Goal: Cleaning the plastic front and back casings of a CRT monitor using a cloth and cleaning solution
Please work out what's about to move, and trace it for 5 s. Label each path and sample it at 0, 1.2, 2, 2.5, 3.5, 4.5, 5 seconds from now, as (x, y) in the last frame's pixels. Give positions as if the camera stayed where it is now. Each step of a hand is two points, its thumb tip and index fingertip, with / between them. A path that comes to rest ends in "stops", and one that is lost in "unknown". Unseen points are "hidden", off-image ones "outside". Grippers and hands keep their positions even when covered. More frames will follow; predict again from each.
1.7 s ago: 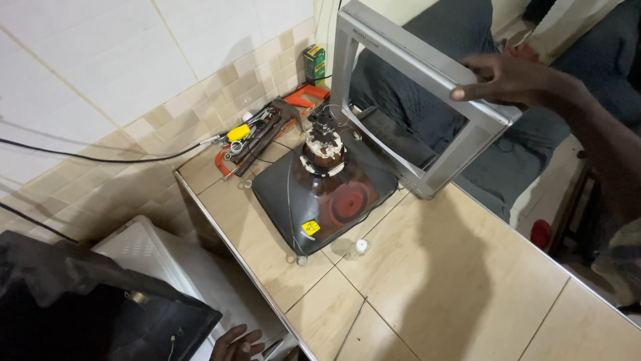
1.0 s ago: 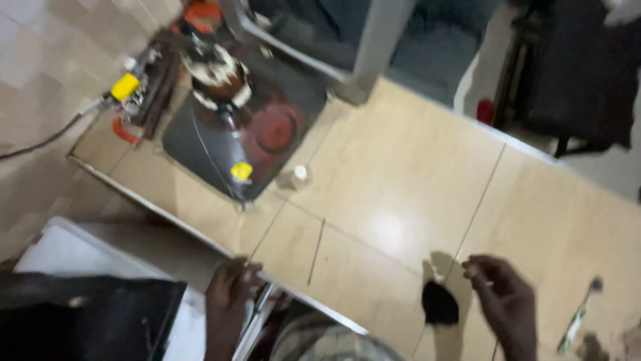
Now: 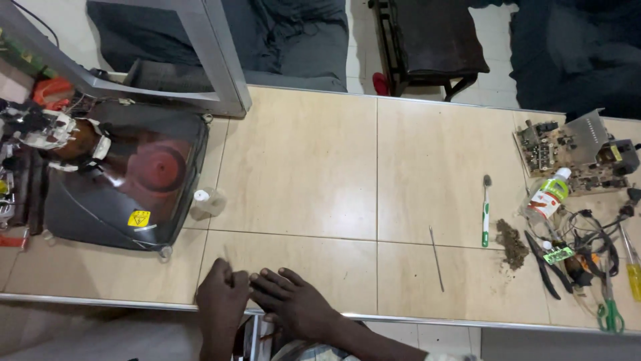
black cloth: (256, 301) hidden (377, 283) (392, 285) (440, 253) (284, 263) (383, 247)
thin metal rod: (228, 263) (243, 263) (437, 255) (441, 255) (245, 254) hidden hidden
thin metal rod: (437, 259) (437, 259) (437, 259) (442, 259) (250, 255) hidden hidden
left hand: (238, 274)/(228, 284) (250, 262)/(243, 269) (432, 259)/(444, 258) (439, 264)/(445, 251) (246, 265)/(247, 269) (173, 244)/(181, 247) (207, 198)/(189, 196)
right hand: (267, 317)/(249, 291) (339, 307)/(335, 276) (362, 316)/(364, 286) (387, 285)/(379, 277) (445, 265)/(435, 260) (302, 275)/(308, 281) (405, 266)/(394, 257)

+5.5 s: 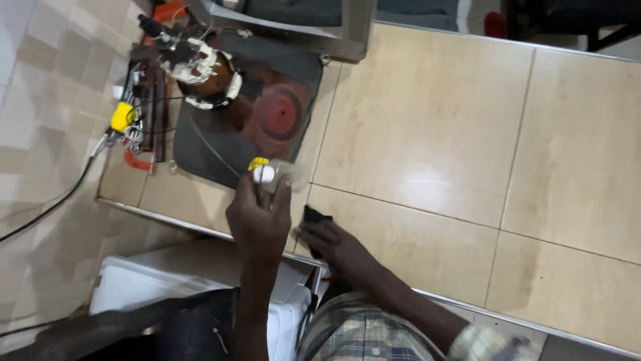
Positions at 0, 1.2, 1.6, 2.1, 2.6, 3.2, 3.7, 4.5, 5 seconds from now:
black cloth: (316, 221) (338, 272) (344, 186) (349, 130) (556, 134) (390, 170) (602, 178) (397, 81) (634, 124)
small clear bottle with white cap: (277, 176) (311, 195) (268, 242) (279, 227) (288, 224) (318, 211) (311, 224) (311, 217) (337, 184)
thin metal rod: hidden hidden (237, 249) (246, 230) (259, 226) (295, 209) (288, 226) (282, 216) (312, 180)
thin metal rod: hidden hidden (244, 253) (254, 234) (266, 228) (301, 213) (295, 230) (290, 221) (318, 183)
left hand: (285, 182)/(269, 187) (314, 200)/(298, 216) (270, 246)/(256, 273) (283, 228)/(268, 246) (291, 227)/(276, 244) (325, 216)/(307, 231) (320, 231)/(305, 237) (319, 220)/(302, 247) (342, 186)/(326, 200)
right hand: (311, 256)/(298, 230) (351, 259)/(341, 228) (374, 184)/(359, 152) (312, 153)/(305, 125) (544, 155)/(546, 132) (374, 196)/(381, 162) (592, 198)/(591, 183) (383, 120)/(394, 87) (600, 137)/(624, 119)

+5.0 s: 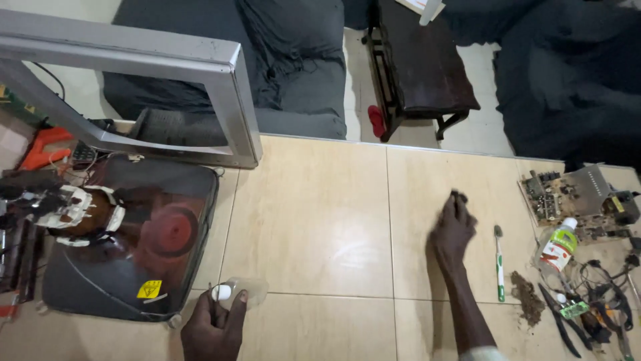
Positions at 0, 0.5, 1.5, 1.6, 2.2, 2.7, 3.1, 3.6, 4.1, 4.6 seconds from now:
black cloth: (458, 199) (289, 304) (343, 242) (391, 234) (366, 290) (404, 306) (410, 325) (410, 325) (410, 325) (404, 316)
small clear bottle with white cap: (240, 292) (250, 299) (259, 296) (250, 301) (249, 273) stops
green and white toothbrush: (500, 264) (500, 264) (500, 264) (500, 264) (500, 264) (500, 264) (500, 264) (524, 261) (363, 303) (305, 323)
thin metal rod: (211, 296) (220, 305) (240, 304) (230, 310) (238, 275) (240, 276) (219, 313) outside hidden hidden
thin metal rod: (217, 299) (228, 307) (246, 305) (236, 311) (244, 277) (247, 276) (223, 313) outside hidden hidden
left hand: (242, 295)/(229, 312) (250, 309)/(240, 312) (267, 307)/(251, 316) (258, 312)/(246, 317) (263, 282)/(249, 278) (266, 282)/(247, 271) (248, 313)/(222, 303) (220, 350)/(204, 345) (345, 320)/(342, 314) (313, 304)/(315, 331)
right hand: (440, 211)/(450, 196) (292, 308)/(291, 307) (355, 263)/(343, 247) (400, 254)/(386, 230) (376, 321)/(366, 300) (412, 322)/(410, 312) (529, 301)/(528, 288) (527, 279)/(523, 284) (388, 321)/(384, 327) (408, 316)/(412, 313)

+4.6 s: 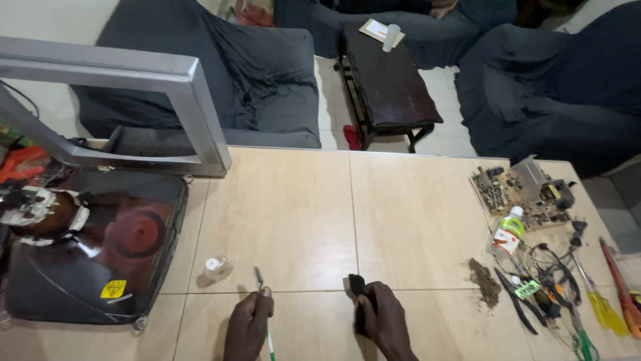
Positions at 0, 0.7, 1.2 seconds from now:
black cloth: (358, 299) (276, 283) (271, 282)
green and white toothbrush: (265, 313) (263, 304) (258, 294)
left hand: (267, 288)/(270, 314) (277, 277)/(279, 287) (272, 278)/(274, 281)
right hand: (362, 298)/(365, 296) (317, 262)/(329, 236) (359, 258)/(377, 235)

